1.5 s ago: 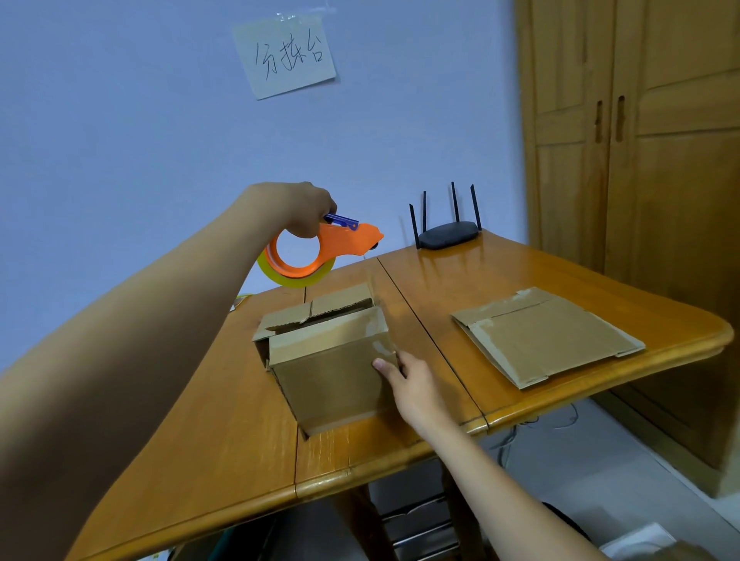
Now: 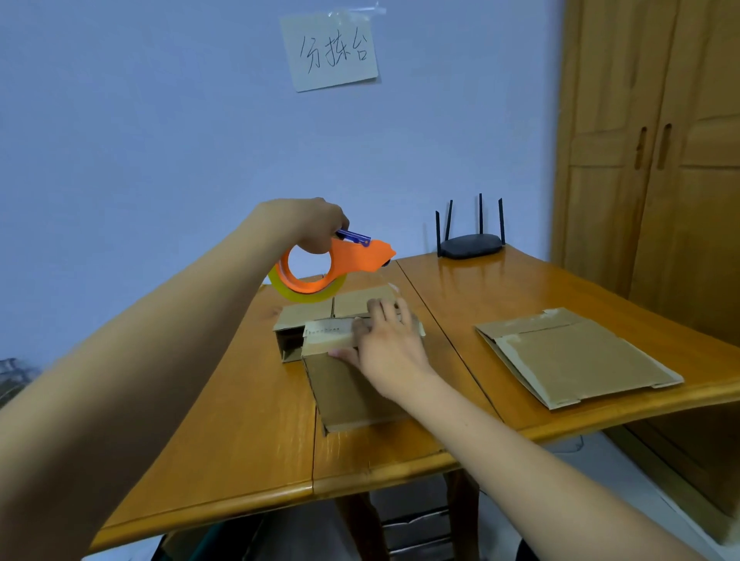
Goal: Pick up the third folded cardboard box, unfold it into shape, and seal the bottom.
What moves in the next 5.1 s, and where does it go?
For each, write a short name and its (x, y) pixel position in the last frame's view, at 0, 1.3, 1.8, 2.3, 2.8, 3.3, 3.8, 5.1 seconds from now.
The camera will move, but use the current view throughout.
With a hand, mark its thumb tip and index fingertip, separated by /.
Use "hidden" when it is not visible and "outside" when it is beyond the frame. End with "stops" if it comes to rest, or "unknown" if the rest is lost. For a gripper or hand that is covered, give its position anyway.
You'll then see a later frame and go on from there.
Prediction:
orange tape dispenser: (327, 263) (307, 317) (308, 318) (298, 317) (258, 325) (261, 337) (263, 311) (269, 285)
left hand: (317, 232)/(334, 241) (292, 287)/(310, 283) (296, 288)/(309, 282) (282, 291)/(300, 281) (237, 301)/(259, 295) (240, 324)/(255, 311) (239, 294)/(252, 275) (245, 261)/(267, 248)
right hand: (331, 344)/(370, 333) (351, 339)/(373, 300) (345, 351)/(362, 316) (345, 352)/(358, 310) (345, 357)/(356, 318) (348, 360)/(346, 313) (353, 356)/(347, 302) (355, 359)/(352, 295)

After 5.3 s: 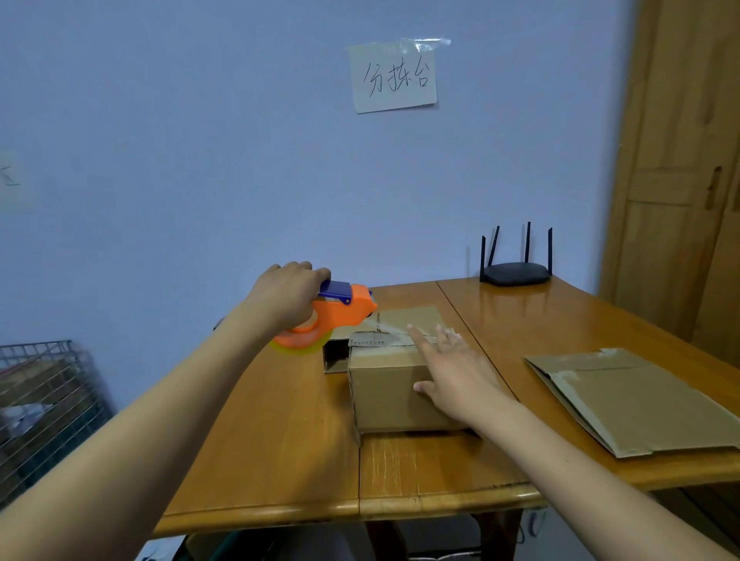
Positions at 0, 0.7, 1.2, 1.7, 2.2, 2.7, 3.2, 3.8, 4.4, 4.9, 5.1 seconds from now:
orange tape dispenser: (324, 315) (318, 336) (317, 353) (314, 352) (315, 350) (320, 350) (308, 351) (279, 350) (290, 364) (313, 374) (316, 379)
brown cardboard box with torn flap: (408, 383) (408, 384) (408, 383) (407, 381) (409, 381) (413, 382) (408, 382) (419, 389) (441, 389) (432, 380) (434, 376)
left hand: (305, 291)/(326, 280) (303, 310)/(320, 300) (301, 329)/(319, 319) (303, 332)/(321, 319) (304, 334)/(324, 318) (307, 338)/(326, 320) (296, 343)/(316, 321) (260, 341)/(284, 326) (271, 360)/(293, 342) (300, 353)/(327, 331) (303, 355)/(329, 344)
right hand: (410, 378)/(410, 315) (413, 377)/(414, 318) (411, 375)/(412, 330) (376, 377)/(387, 333) (357, 385)/(370, 328) (356, 389)/(369, 325) (354, 391)/(366, 326) (362, 383)/(376, 322) (384, 388)/(394, 327) (375, 387)/(381, 319) (379, 389)/(382, 319)

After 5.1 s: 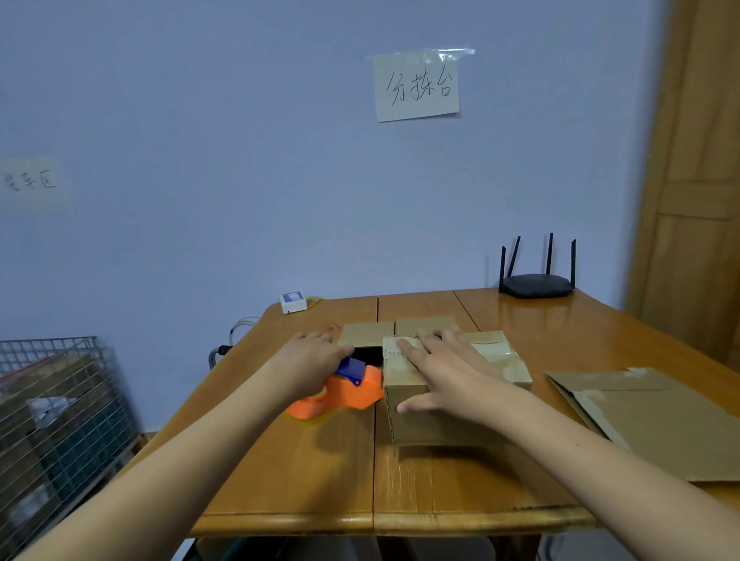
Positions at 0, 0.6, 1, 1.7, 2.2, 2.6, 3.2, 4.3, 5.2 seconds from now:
orange tape dispenser: (335, 390) (323, 432) (328, 436) (321, 437) stops
brown cardboard box with torn flap: (453, 391) (457, 393) (464, 385) (455, 380) (458, 373) (443, 368) (430, 357) (454, 355) (527, 312)
left hand: (320, 362)/(346, 352) (304, 427)/(308, 419) (312, 422)/(322, 405) (412, 352)/(397, 329) (427, 414)/(404, 328) (401, 414)/(390, 331) (411, 340)/(381, 316) (413, 306)/(385, 313) (496, 325)/(486, 303)
right hand: (396, 401)/(400, 329) (398, 393)/(407, 311) (406, 392)/(420, 314) (400, 393)/(410, 314) (423, 405)/(429, 314) (469, 342)/(473, 323) (440, 337)/(464, 311) (482, 355)/(495, 339) (551, 297)/(554, 307)

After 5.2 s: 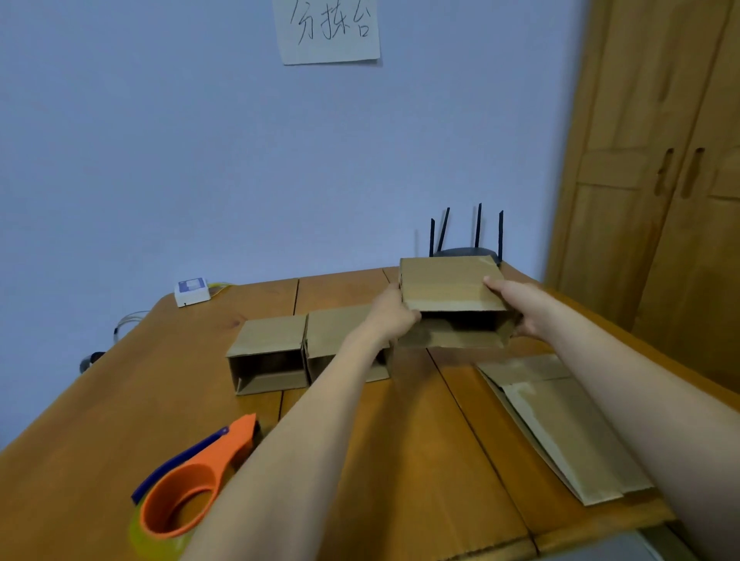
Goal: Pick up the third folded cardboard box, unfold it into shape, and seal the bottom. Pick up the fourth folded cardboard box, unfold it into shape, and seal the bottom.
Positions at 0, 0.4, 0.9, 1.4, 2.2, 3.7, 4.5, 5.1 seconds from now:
brown cardboard box with torn flap: (454, 301) (436, 316) (384, 329) (360, 331) (356, 343) stops
brown cardboard box with old tape: (572, 426) (572, 426) (572, 426) (572, 426) (624, 449) (443, 455) (399, 448) (391, 436)
left hand: (420, 316)/(409, 290) (405, 330)/(381, 307) (361, 343)/(340, 310) (335, 337)/(318, 309) (522, 396)/(490, 367) (412, 345)/(331, 273) (309, 338)/(319, 327) (287, 332)/(325, 337)
right hand: (480, 280)/(484, 292) (457, 294)/(466, 302) (411, 307)/(422, 295) (380, 303)/(395, 290) (586, 380)/(600, 367) (432, 345)/(446, 336) (440, 362)/(440, 362) (457, 334)/(448, 339)

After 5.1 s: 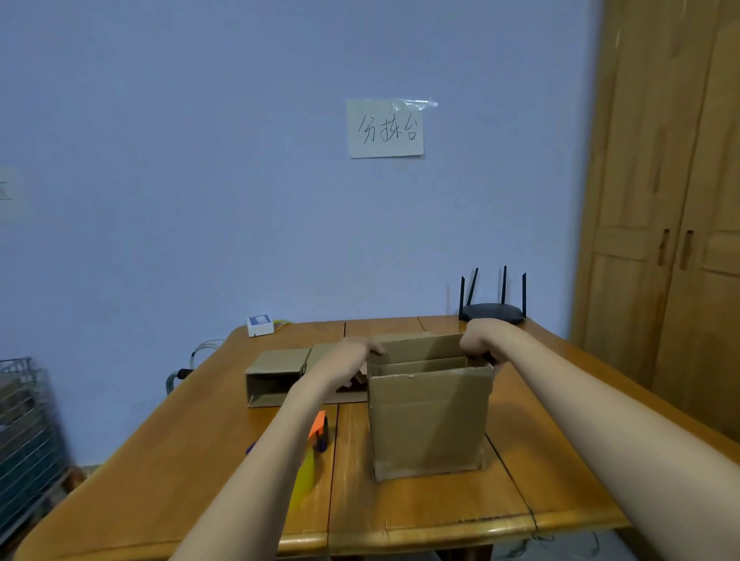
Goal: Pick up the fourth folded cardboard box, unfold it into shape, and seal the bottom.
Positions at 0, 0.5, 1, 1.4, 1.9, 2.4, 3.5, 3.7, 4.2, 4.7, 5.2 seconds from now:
orange tape dispenser: (305, 457) (305, 457) (305, 457) (305, 457) (305, 457) (305, 457) (305, 457) (305, 457) (305, 457) (305, 457) (285, 464)
brown cardboard box with old tape: (429, 408) (425, 416) (421, 420) (419, 420) (418, 419) (419, 427) (415, 432) (415, 433) (418, 431) (418, 432) (417, 422)
left hand: (361, 343)/(384, 350) (360, 347)/(383, 349) (381, 356)/(391, 350) (389, 380)/(375, 342) (361, 346)/(364, 337) (387, 369)/(368, 357) (390, 368)/(386, 360) (395, 373)/(390, 356) (393, 380)/(399, 360) (394, 369)/(389, 352) (292, 436)/(291, 419)
right hand: (475, 355)/(469, 360) (459, 332)/(441, 358) (441, 355)/(437, 357) (441, 375)/(440, 363) (443, 376)/(439, 359) (449, 345)/(433, 358) (401, 375)/(407, 356) (403, 376)/(413, 356) (402, 379)/(412, 357) (401, 375)/(408, 361) (305, 375)/(303, 366)

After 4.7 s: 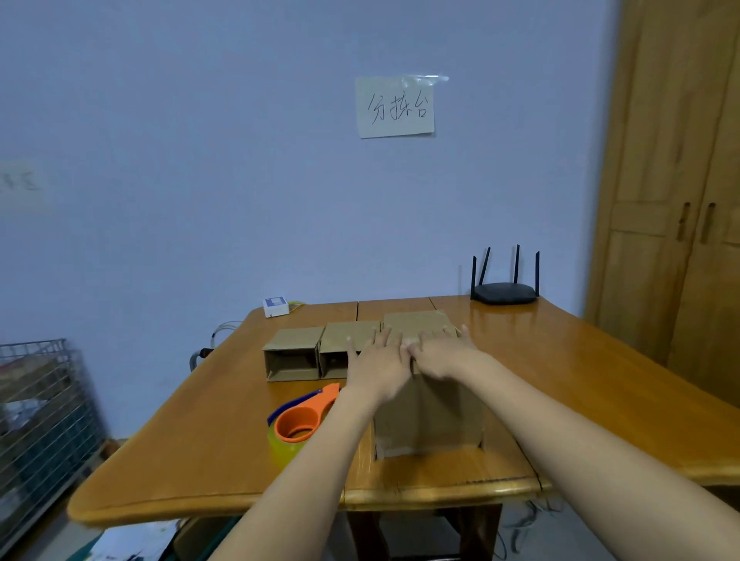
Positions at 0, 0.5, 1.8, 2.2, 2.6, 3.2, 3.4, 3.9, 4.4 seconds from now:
orange tape dispenser: (299, 422) (303, 428) (291, 389) (296, 393) (306, 382) (288, 383) (268, 394) (252, 371) (256, 328)
left hand: (405, 342)/(400, 327) (309, 405)/(308, 390) (299, 378)/(303, 375) (307, 387)/(322, 377) (313, 382)/(330, 371) (288, 376)/(307, 368) (272, 382)/(287, 378) (240, 353)/(266, 337) (241, 320)/(244, 307)
right hand: (411, 348)/(419, 336) (320, 348)/(317, 340) (326, 346)/(342, 327) (337, 346)/(349, 343) (356, 335)/(367, 333) (393, 298)/(406, 301) (420, 287)/(433, 291) (418, 309)/(423, 310) (424, 278)/(430, 300)

